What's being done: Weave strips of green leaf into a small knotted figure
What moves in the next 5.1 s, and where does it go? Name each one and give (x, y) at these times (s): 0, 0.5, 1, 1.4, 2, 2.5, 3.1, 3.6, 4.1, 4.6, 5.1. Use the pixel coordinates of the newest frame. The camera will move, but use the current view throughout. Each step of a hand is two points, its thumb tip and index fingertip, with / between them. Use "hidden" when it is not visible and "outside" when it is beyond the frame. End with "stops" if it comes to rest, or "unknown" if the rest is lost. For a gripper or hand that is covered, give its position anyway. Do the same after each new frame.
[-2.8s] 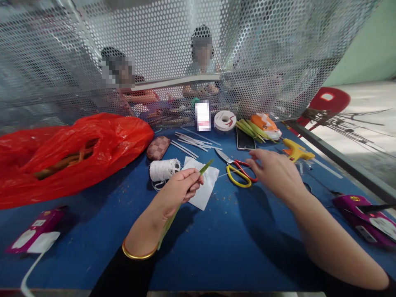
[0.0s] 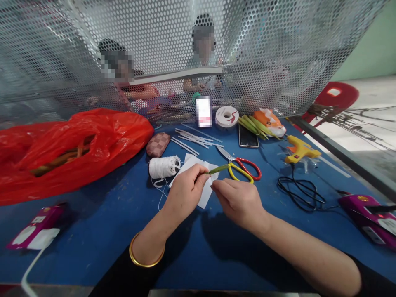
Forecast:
bunch of green leaf strips: (195, 180) (195, 194) (193, 182) (187, 193) (188, 186) (194, 194) (193, 198) (193, 211) (196, 219) (198, 226) (198, 226)
short piece of white string: (210, 179) (222, 187) (212, 178) (218, 185) (210, 178) (207, 179) (210, 178) (214, 177) (221, 182) stops
left hand: (206, 175)/(209, 178) (220, 192)/(222, 195) (208, 175)/(212, 176) (217, 188)/(217, 193) (206, 175)/(211, 175) (210, 174)/(212, 175) (211, 174)/(212, 174) (214, 178)/(209, 174) (214, 182)/(219, 178) (212, 187)/(219, 187) (218, 185)/(220, 186)
right hand: (217, 187)/(214, 192) (222, 179)/(223, 185) (214, 183)/(214, 191) (223, 180)/(220, 185) (215, 185)/(213, 194) (211, 187)/(206, 185) (212, 184)/(214, 191) (217, 180)/(222, 183) (219, 177)/(224, 180) (220, 176)/(229, 179) (222, 175)/(229, 178)

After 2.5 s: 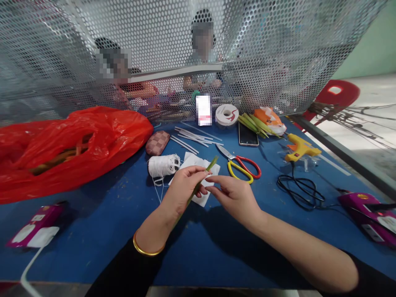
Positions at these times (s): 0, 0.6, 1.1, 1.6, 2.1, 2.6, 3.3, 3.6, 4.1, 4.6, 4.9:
bunch of green leaf strips: (193, 192) (192, 197) (193, 209) (195, 217) (198, 224) stops
short piece of white string: (207, 177) (210, 176) (214, 175) (220, 180) (222, 181) (223, 181) (222, 184) (217, 182) (222, 194) (225, 188) (226, 187)
left hand: (210, 172)/(211, 173) (210, 172)/(211, 172) (213, 177)/(209, 172) (214, 180)/(218, 176) (211, 186)/(219, 185) (217, 183)/(219, 185) (221, 182)/(221, 185) (219, 184)/(221, 189) (222, 188)/(223, 194) (225, 188)/(227, 191) (226, 187)/(226, 192)
right hand: (210, 185)/(205, 183) (211, 183)/(213, 189) (217, 178)/(221, 181) (218, 175)/(224, 179) (220, 175)/(229, 178) (221, 174)/(229, 176) (221, 183)/(228, 185) (216, 176)/(221, 180) (221, 181)/(212, 177) (226, 183)/(223, 186) (229, 179)/(231, 183)

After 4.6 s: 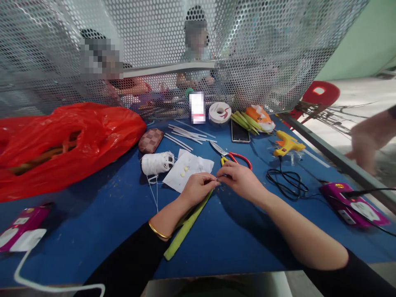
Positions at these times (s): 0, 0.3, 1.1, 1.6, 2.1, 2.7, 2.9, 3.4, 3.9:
bunch of green leaf strips: (191, 219) (191, 219) (191, 219) (191, 219) (191, 219) (193, 210) (192, 210) (190, 210) (189, 212)
short piece of white string: (218, 183) (219, 182) (218, 188) (214, 182) (215, 181) (215, 179) (216, 179) (213, 174) (212, 176)
left hand: (218, 183)/(220, 186) (219, 182)/(219, 187) (216, 182)/(216, 180) (216, 176)/(217, 179) (211, 175)/(214, 179) (207, 172)/(206, 175) (207, 174)/(206, 176) (206, 174)/(200, 179) (211, 169)/(206, 176)
right hand: (219, 179)/(216, 181) (221, 174)/(223, 178) (221, 173)/(219, 176) (216, 180)/(212, 176) (218, 176)/(212, 167) (233, 186)/(230, 193) (230, 187)/(231, 194) (215, 171)/(221, 181) (215, 172)/(222, 183)

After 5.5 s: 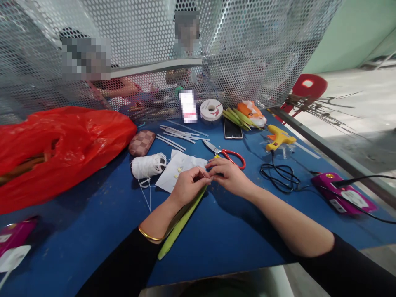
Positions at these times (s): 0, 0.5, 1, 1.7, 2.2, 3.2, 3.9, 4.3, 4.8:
short piece of white string: (211, 181) (208, 181) (209, 181) (206, 176) (207, 174) (205, 174) (206, 174) (206, 173) (205, 176)
left hand: (212, 180)/(209, 180) (210, 177)/(204, 177) (209, 179)/(204, 178) (203, 175)/(205, 177) (202, 174)/(205, 177) (203, 171)/(198, 172) (203, 168)/(198, 171) (204, 169)/(198, 172) (201, 164)/(198, 167)
right hand: (210, 176)/(206, 180) (211, 183)/(216, 186) (214, 181)/(217, 185) (207, 175)/(203, 172) (211, 167)/(206, 164) (207, 174)/(214, 184) (206, 171)/(213, 181) (206, 173)/(215, 182) (208, 166)/(213, 177)

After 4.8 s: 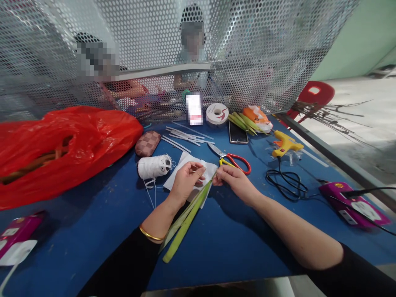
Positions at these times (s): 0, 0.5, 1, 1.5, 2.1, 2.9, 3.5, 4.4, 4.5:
bunch of green leaf strips: (189, 216) (188, 216) (191, 218) (187, 197) (181, 194) (186, 197) stops
red and yellow handled scissors: (229, 159) (229, 159) (229, 159) (229, 159) (229, 159) (229, 159) (226, 160) (255, 204) (252, 203)
short piece of white string: (210, 179) (213, 178) (216, 186) (218, 183) (212, 187) stops
left hand: (207, 167)/(203, 169) (200, 167)/(196, 163) (213, 200)/(208, 197) (204, 186)/(209, 188) (207, 192)/(205, 191) (216, 189)/(214, 194) (214, 184)/(214, 187) stops
right hand: (215, 169)/(219, 181) (218, 166)/(220, 172) (215, 174)/(215, 169) (221, 169)/(222, 171) (211, 180)/(213, 184) (211, 181)/(213, 183) (234, 169)/(232, 161) (259, 209)/(250, 191) (256, 207)/(247, 191)

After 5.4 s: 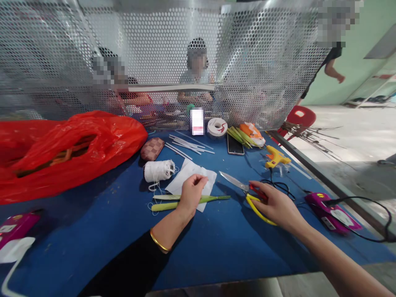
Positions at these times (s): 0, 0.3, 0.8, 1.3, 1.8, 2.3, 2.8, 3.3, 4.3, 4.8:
bunch of green leaf strips: (188, 201) (188, 201) (182, 202) (180, 188) (198, 171) (204, 162) (211, 172) (210, 150) (189, 166) (195, 169)
red and yellow handled scissors: (251, 194) (241, 174) stops
left hand: (208, 178)/(206, 183) (245, 231)/(243, 237) (224, 202)/(226, 199) (197, 177)/(200, 178) (192, 167)/(191, 164) (202, 172)/(198, 178) (210, 181)/(207, 187) (186, 164)/(186, 170) (203, 172)/(209, 172) (209, 180)/(208, 169)
right hand: (252, 199)/(249, 184) (243, 179)/(243, 169) (219, 195)/(218, 199) (219, 160)/(214, 155) (229, 163)/(227, 166) (251, 144)/(252, 137) (235, 155)/(235, 147) (222, 161)/(222, 169) (204, 188)/(203, 191) (213, 175)/(209, 167)

